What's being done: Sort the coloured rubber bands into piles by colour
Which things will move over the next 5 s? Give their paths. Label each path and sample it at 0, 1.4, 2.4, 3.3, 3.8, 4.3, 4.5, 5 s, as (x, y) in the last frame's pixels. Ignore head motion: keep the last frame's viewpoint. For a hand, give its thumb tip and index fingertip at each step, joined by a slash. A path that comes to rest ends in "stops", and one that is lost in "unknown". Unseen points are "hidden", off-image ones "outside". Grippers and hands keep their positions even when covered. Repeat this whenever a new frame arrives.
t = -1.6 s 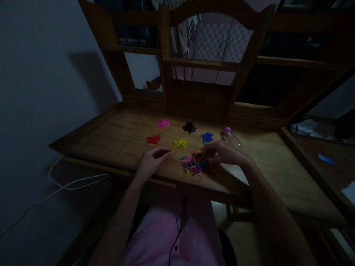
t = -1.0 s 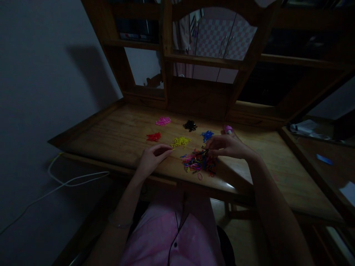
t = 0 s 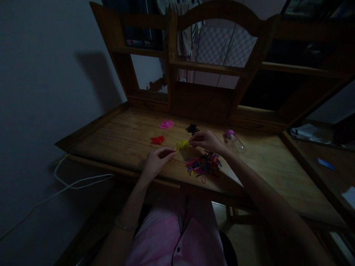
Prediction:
black rubber band: hidden hidden hidden (200, 153) (203, 152) (195, 129) hidden hidden
left hand: (176, 154)/(175, 152) (191, 164)/(194, 163) stops
right hand: (191, 144)/(190, 143) (206, 156)/(204, 154) (204, 155)/(203, 153) (204, 155)/(201, 153) (205, 153)/(204, 151) (198, 130)/(196, 128) (199, 129)/(197, 126) (220, 162)/(216, 157)

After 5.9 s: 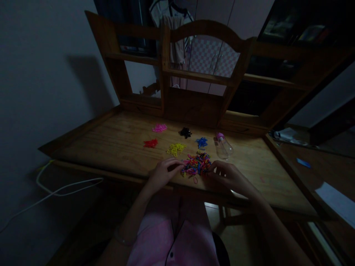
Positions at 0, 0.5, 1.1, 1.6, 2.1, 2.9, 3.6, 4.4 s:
black rubber band: (207, 171) (188, 132) hidden hidden hidden hidden hidden hidden
yellow rubber band: hidden hidden hidden hidden hidden (206, 154) (205, 151) (206, 146)
left hand: (184, 166)/(186, 167) (184, 167)/(186, 167) (184, 165)/(186, 165) (185, 164)/(188, 162) (189, 152)/(192, 152) (200, 153)/(200, 153) (202, 151)/(201, 152) (207, 148)/(206, 144)
right hand: (211, 172)/(210, 173) (191, 132)/(190, 131) (208, 145)/(207, 146) (213, 157)/(212, 156) (212, 157)/(208, 153) (212, 156)/(211, 154) (210, 152)/(209, 151) (208, 144)/(207, 144)

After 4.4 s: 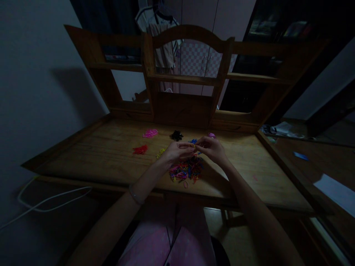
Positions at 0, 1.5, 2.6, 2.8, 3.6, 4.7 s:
left hand: (195, 150)/(195, 146) (177, 157)/(178, 154) (184, 165)/(188, 166) (182, 165)/(186, 164) stops
right hand: (196, 146)/(196, 146) (200, 141)/(197, 140) (199, 144)/(195, 143) (194, 152)/(192, 152) (190, 162)/(188, 162) (190, 157)/(190, 157)

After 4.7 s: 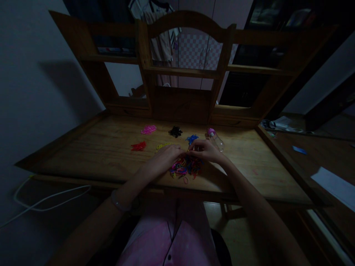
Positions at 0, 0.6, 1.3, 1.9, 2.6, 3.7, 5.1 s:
yellow rubber band: (185, 153) (185, 154) (184, 154) (188, 150) (159, 146) hidden hidden
pink rubber band: hidden hidden hidden hidden hidden (179, 167) (156, 141)
left hand: (182, 159)/(186, 159) (181, 157)/(180, 157) (180, 152)/(183, 152) (187, 152)/(190, 150) (160, 147)/(162, 149) (177, 172)/(182, 170) (158, 142)/(158, 141)
right hand: (189, 152)/(189, 152) (189, 152)/(189, 152) (189, 152)/(189, 153) (190, 150)/(189, 155) (194, 144)/(192, 147) (193, 155)/(192, 156) (192, 151)/(190, 150)

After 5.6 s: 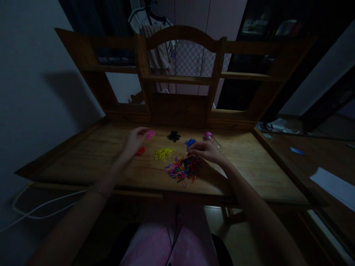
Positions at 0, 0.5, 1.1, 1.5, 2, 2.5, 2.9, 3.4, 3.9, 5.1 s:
black rubber band: hidden (191, 151) (178, 136) hidden hidden hidden hidden hidden hidden hidden
right hand: (191, 152)/(188, 152) (190, 152)/(187, 145) (197, 142)/(193, 143) (192, 159)/(190, 157) (191, 164)/(189, 161) (191, 161)/(190, 160) (190, 155)/(189, 156) (190, 154)/(188, 154) (189, 154)/(188, 154) (199, 156)/(196, 153)

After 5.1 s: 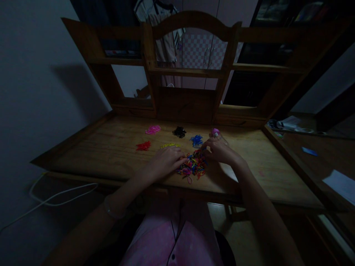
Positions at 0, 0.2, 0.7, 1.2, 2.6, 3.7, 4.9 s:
blue rubber band: hidden (203, 152) (202, 140) hidden hidden hidden hidden
blue rubber band: hidden hidden hidden (205, 154) (201, 137) hidden hidden
blue rubber band: hidden hidden hidden hidden hidden (196, 164) (192, 149)
left hand: (188, 160)/(186, 162) (188, 160)/(187, 162) (187, 160)/(184, 162) (183, 160)/(183, 162) (191, 169)/(191, 169) (197, 162)/(196, 162) (195, 156)/(194, 149)
right hand: (205, 153)/(202, 150) (206, 153)/(205, 152) (205, 142)/(203, 140) (206, 151)/(205, 150) (202, 139)/(202, 136) (205, 137)/(203, 138) (195, 151)/(193, 147)

